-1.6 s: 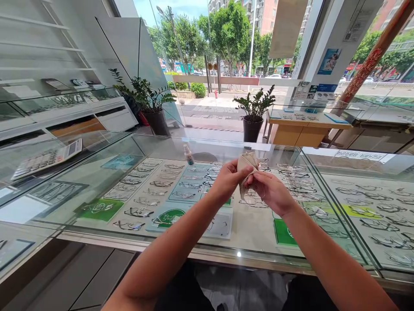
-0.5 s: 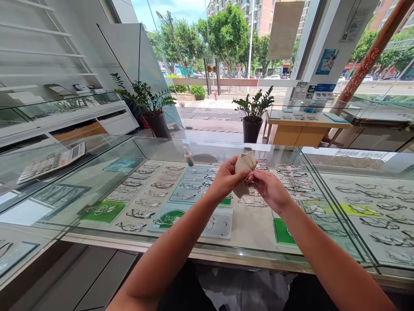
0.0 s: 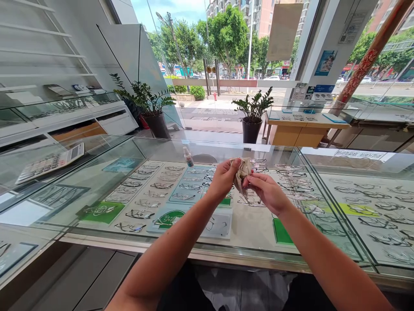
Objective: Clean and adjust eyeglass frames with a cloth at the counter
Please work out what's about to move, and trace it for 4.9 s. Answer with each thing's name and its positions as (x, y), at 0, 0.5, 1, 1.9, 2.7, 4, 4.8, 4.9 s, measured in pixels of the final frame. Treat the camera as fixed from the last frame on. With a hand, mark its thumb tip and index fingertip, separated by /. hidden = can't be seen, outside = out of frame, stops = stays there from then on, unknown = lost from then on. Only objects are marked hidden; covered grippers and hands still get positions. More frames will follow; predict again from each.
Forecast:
beige cleaning cloth: (243, 175) (241, 174) (245, 171) (254, 182) (253, 183) (247, 185) stops
thin light metal eyeglasses: (246, 172) (246, 172) (247, 168) (255, 168) (257, 163) (254, 164) (255, 169) (254, 169)
left hand: (242, 159)/(247, 170) (249, 164)/(248, 171) (244, 159)/(248, 164) (254, 171)/(256, 181) (260, 178)/(260, 178) (255, 169)/(258, 172) (259, 177)/(264, 173) (258, 174)/(262, 172)
right hand: (247, 176)/(244, 186) (248, 176)/(244, 186) (251, 172)/(247, 181) (269, 159)/(263, 166) (265, 161)/(258, 167) (258, 166)/(258, 171) stops

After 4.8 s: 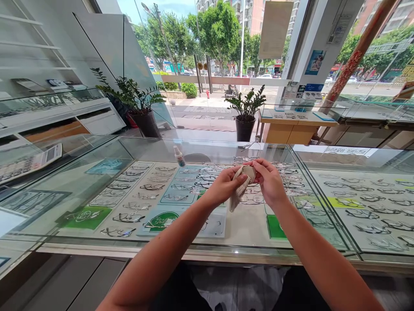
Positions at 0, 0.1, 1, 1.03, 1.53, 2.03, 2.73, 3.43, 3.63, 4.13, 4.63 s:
beige cleaning cloth: (241, 183) (240, 183) (241, 175) (241, 175) (234, 180) (200, 161) (185, 170) (169, 181) stops
thin light metal eyeglasses: (247, 168) (247, 168) (245, 165) (245, 165) (249, 162) (250, 161) (250, 164) (247, 164) (253, 143) (259, 104) (261, 105)
left hand: (252, 176)/(256, 171) (250, 173)/(255, 171) (253, 178)/(252, 169) (253, 176)/(251, 169) (237, 158)/(243, 167) (202, 141)/(200, 153) (189, 152)/(186, 146) (249, 174)/(240, 152) (253, 154)/(242, 127) (249, 111)/(223, 85) (248, 115)/(231, 97)
right hand: (253, 162)/(251, 165) (251, 162)/(249, 167) (250, 163)/(248, 168) (249, 163)/(247, 168) (261, 157)/(259, 161) (262, 156)/(260, 159) (264, 159)/(262, 163) (256, 169)/(256, 175) (263, 143)/(265, 152) (274, 123)/(292, 92) (277, 117)/(289, 98)

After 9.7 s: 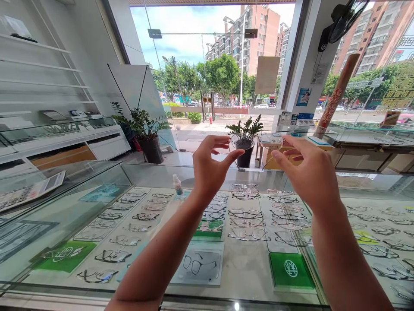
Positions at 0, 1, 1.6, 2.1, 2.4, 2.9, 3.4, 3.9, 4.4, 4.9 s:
thin light metal eyeglasses: (257, 143) (256, 143) (251, 140) (249, 141) (248, 141) (247, 141) (247, 140) (245, 143) (252, 154) (253, 155)
left hand: (245, 150)/(230, 141) (244, 152)/(232, 140) (237, 149)/(226, 135) (240, 151)/(224, 137) (241, 152)/(224, 138) (240, 150)/(222, 139) (240, 151)/(221, 138) (240, 151)/(223, 137) (251, 160)/(241, 145) (253, 164)/(246, 146)
right hand: (275, 152)/(279, 137) (275, 151)/(279, 135) (271, 151)/(274, 140) (268, 151)/(270, 139) (266, 152)/(268, 138) (266, 152)/(267, 137) (277, 141)/(272, 137) (276, 140)/(265, 139) (267, 153)/(264, 154) (263, 158)/(261, 161)

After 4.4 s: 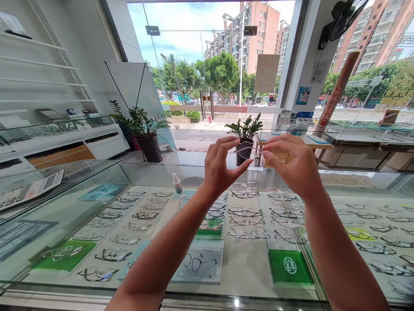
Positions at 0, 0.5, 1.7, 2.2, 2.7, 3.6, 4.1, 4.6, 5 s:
thin light metal eyeglasses: (252, 152) (252, 154) (250, 151) (255, 187) (244, 187) stops
dark-armed eyeglasses: hidden hidden hidden hidden hidden hidden (250, 188) (253, 153) (255, 148)
left hand: (251, 159)/(240, 143) (253, 163)/(245, 144) (256, 154)/(254, 160) (245, 186)/(246, 188) (247, 198)/(248, 199) (244, 193)/(246, 195) (249, 193)/(248, 197) (248, 157)/(254, 153) (249, 157)/(257, 150)
right hand: (267, 151)/(263, 152) (262, 157)/(261, 159) (253, 158)/(248, 155) (266, 158)/(264, 158) (261, 164)/(263, 164) (263, 164)/(261, 165) (262, 165)/(261, 166) (255, 158)/(258, 165) (255, 154)/(257, 157)

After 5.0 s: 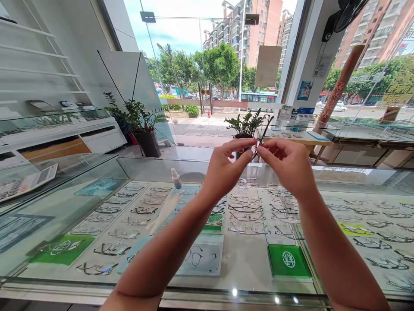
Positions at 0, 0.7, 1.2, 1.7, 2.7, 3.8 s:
dark-armed eyeglasses: (258, 143) (255, 146) (259, 142) (255, 147) (254, 136) (252, 153)
left hand: (252, 152)/(259, 145) (255, 149)/(252, 151) (247, 148)/(244, 152) (251, 150)/(245, 153) (240, 137)/(233, 143) (256, 149)/(249, 155)
right hand: (258, 149)/(259, 153) (261, 149)/(261, 153) (283, 137)/(279, 139) (271, 139)/(274, 141) (264, 149)/(265, 141) (246, 159)/(244, 153)

